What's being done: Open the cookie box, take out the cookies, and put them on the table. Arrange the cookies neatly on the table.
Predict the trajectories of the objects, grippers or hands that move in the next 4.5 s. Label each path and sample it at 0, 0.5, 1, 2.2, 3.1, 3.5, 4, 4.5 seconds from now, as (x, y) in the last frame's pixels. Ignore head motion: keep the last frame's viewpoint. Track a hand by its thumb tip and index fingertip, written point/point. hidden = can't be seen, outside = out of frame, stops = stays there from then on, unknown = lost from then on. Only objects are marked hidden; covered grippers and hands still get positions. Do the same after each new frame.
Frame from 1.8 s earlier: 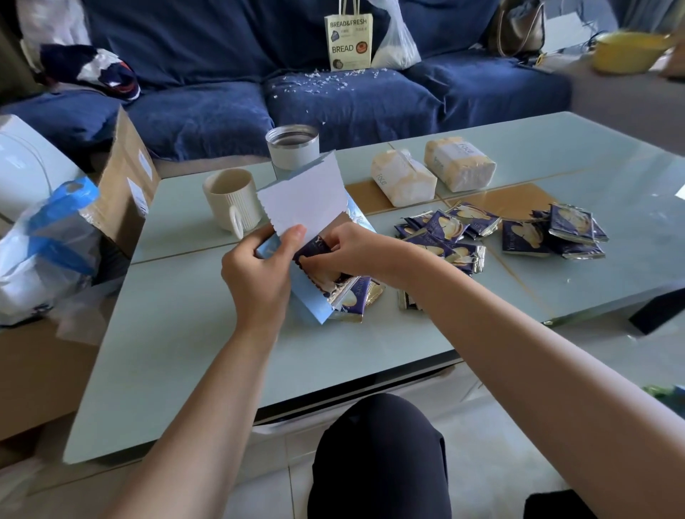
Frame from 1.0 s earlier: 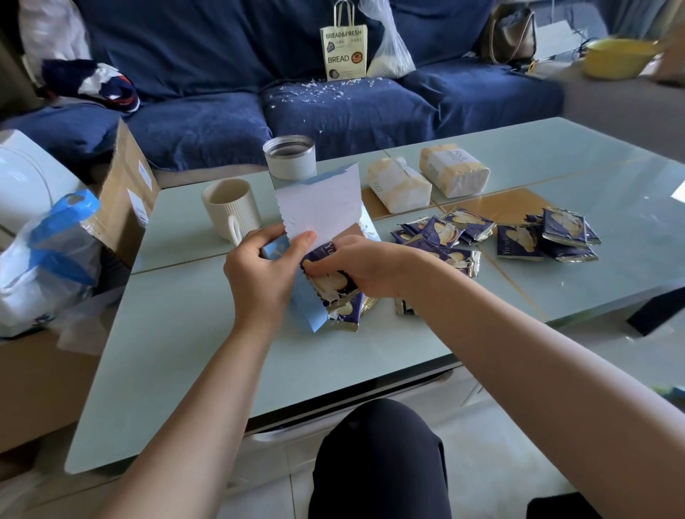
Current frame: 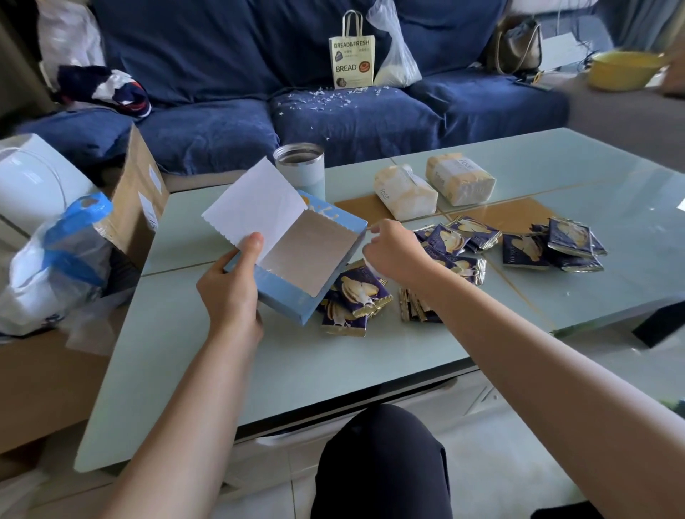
light blue cookie box: (296, 255) (404, 252) (637, 315) outside outside outside outside outside
left hand: (257, 235)/(260, 247) (394, 230)/(372, 230) (627, 306)/(601, 275) outside outside outside (530, 322)/(534, 320) (359, 317)/(368, 304)
right hand: (372, 249)/(369, 238) (460, 245)/(447, 251) outside outside outside outside (635, 339)/(634, 297) (455, 314)/(449, 301)

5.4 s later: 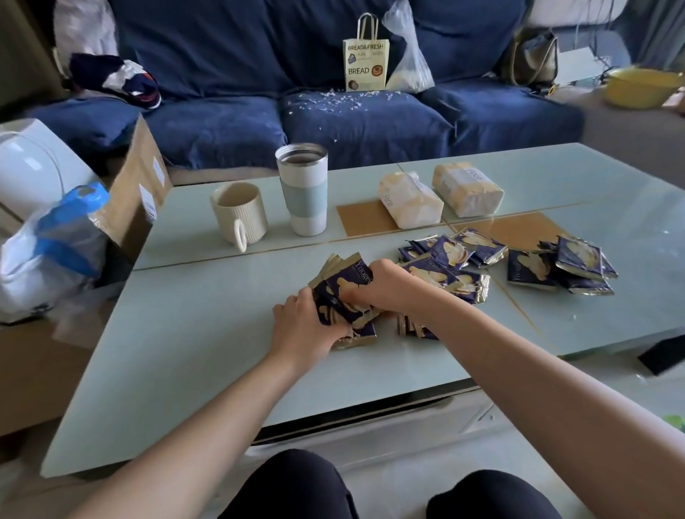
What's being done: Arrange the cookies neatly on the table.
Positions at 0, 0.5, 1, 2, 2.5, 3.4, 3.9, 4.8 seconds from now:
bunch of purple cookie packets: (342, 294) (323, 282) (250, 279) (258, 286) (269, 289) (276, 285) (277, 279) (280, 276)
left hand: (350, 325)/(322, 306) (306, 292)/(297, 285) (220, 282)/(210, 273) (255, 303)/(250, 296) (271, 316)/(250, 295) (277, 319)/(245, 267) (286, 301)/(262, 262) (285, 295)/(263, 262)
right hand: (337, 292)/(366, 299) (320, 279)/(327, 277) (253, 272)/(263, 267) (266, 275)/(288, 277) (279, 278)/(294, 281) (308, 259)/(318, 261) (292, 296)/(298, 253) (291, 265)/(307, 236)

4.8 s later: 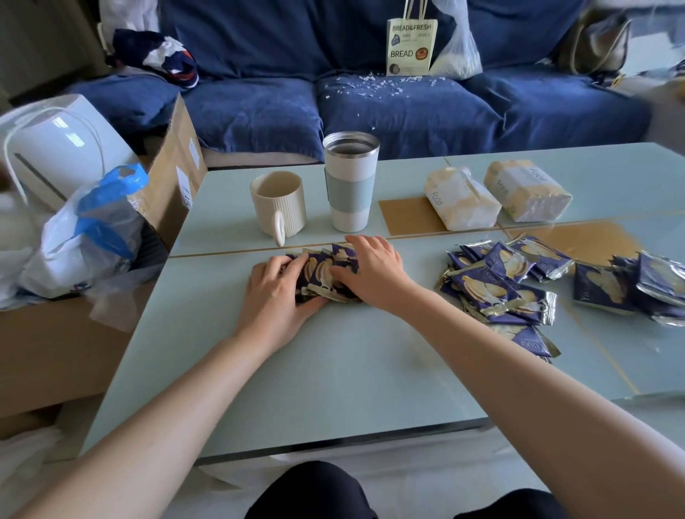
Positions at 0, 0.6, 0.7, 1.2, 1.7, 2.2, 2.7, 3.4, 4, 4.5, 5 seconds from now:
bunch of purple cookie packets: (521, 335) (521, 335) (521, 335) (540, 348) (507, 341) (487, 338) (483, 337) (417, 351) (318, 333) (348, 327) (364, 340)
left hand: (325, 297)/(302, 258) (455, 332)/(436, 282) (489, 350)/(472, 284) (509, 379)/(513, 341) (473, 377)/(472, 347) (458, 368)/(435, 300) (489, 378)/(425, 284) (405, 392)/(380, 297) (301, 367)/(279, 287) (345, 358)/(328, 288) (375, 373)/(356, 304)
right hand: (332, 264)/(349, 233) (503, 275)/(495, 268) (511, 277)/(509, 268) (480, 286)/(525, 293) (473, 303)/(520, 302) (470, 332)/(485, 326) (460, 326)/(483, 313) (404, 340)/(414, 321) (341, 314)/(353, 295) (388, 283)/(400, 259) (399, 306)/(412, 290)

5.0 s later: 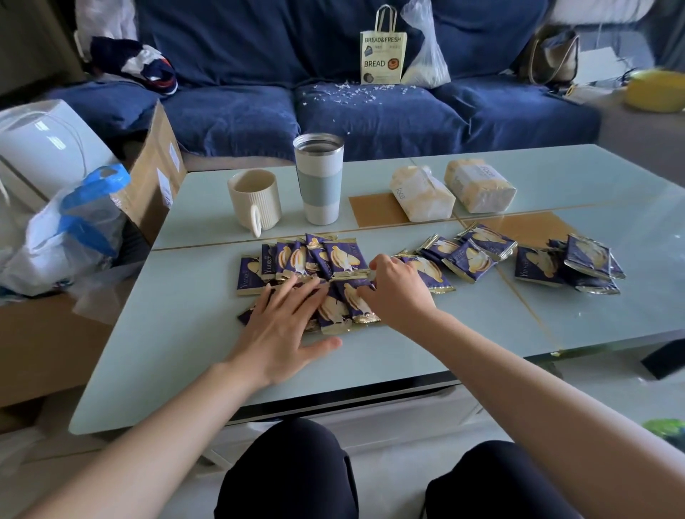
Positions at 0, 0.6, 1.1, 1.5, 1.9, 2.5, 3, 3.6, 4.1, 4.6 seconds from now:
bunch of purple cookie packets: (326, 306) (328, 295) (331, 286) stops
bunch of purple cookie packets: (458, 257) (458, 257) (458, 257) (463, 254) (450, 250) (454, 248) (447, 236) (442, 245) (440, 239) (435, 242)
left hand: (339, 339)/(325, 284) (327, 315)/(330, 271) (373, 304)/(359, 242) (430, 272)/(408, 240) (440, 286)/(421, 253) (451, 267)/(423, 250) (450, 266)/(416, 240) (454, 271)/(414, 225) (442, 265)/(410, 231) (441, 261)/(428, 230)
right hand: (363, 285)/(375, 272) (343, 307)/(350, 269) (393, 284)/(402, 261) (478, 248)/(493, 239) (455, 260)/(483, 221) (453, 244)/(471, 233) (454, 222)/(464, 220) (465, 250)/(452, 224) (472, 218)/(478, 221) (454, 231)/(457, 220)

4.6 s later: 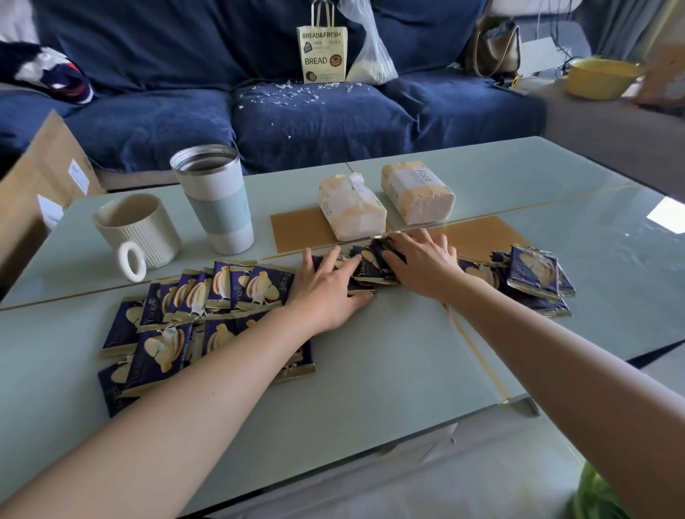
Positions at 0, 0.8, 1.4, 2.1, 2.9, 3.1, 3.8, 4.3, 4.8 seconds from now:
bunch of purple cookie packets: (521, 278) (521, 278) (494, 278) (528, 282) (507, 285) (458, 296) (400, 321) (405, 323) (421, 324)
left hand: (372, 289)/(358, 251) (368, 283)/(360, 246) (451, 288)/(436, 247) (515, 298)/(488, 255) (520, 325)/(480, 255) (484, 356)/(425, 267) (378, 367)/(359, 299) (405, 361)/(375, 307) (418, 374)/(392, 316)
right hand: (385, 251)/(391, 236) (391, 264)/(414, 232) (493, 267)/(505, 253) (531, 265)/(555, 276) (504, 273)/(502, 272) (452, 285)/(451, 280) (388, 307)/(397, 302) (414, 306)/(421, 305) (451, 285)/(453, 284)

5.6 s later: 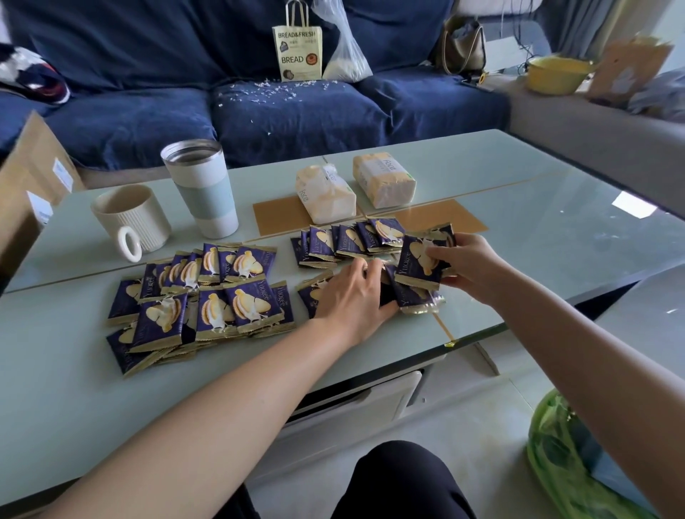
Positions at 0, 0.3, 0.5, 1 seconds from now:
left hand: (400, 299)/(378, 261) (416, 316)/(394, 265) (424, 308)/(396, 260) (424, 294)/(394, 256)
right hand: (426, 251)/(426, 247) (437, 250)/(442, 251) (444, 250)/(441, 258) (463, 257)/(465, 258)

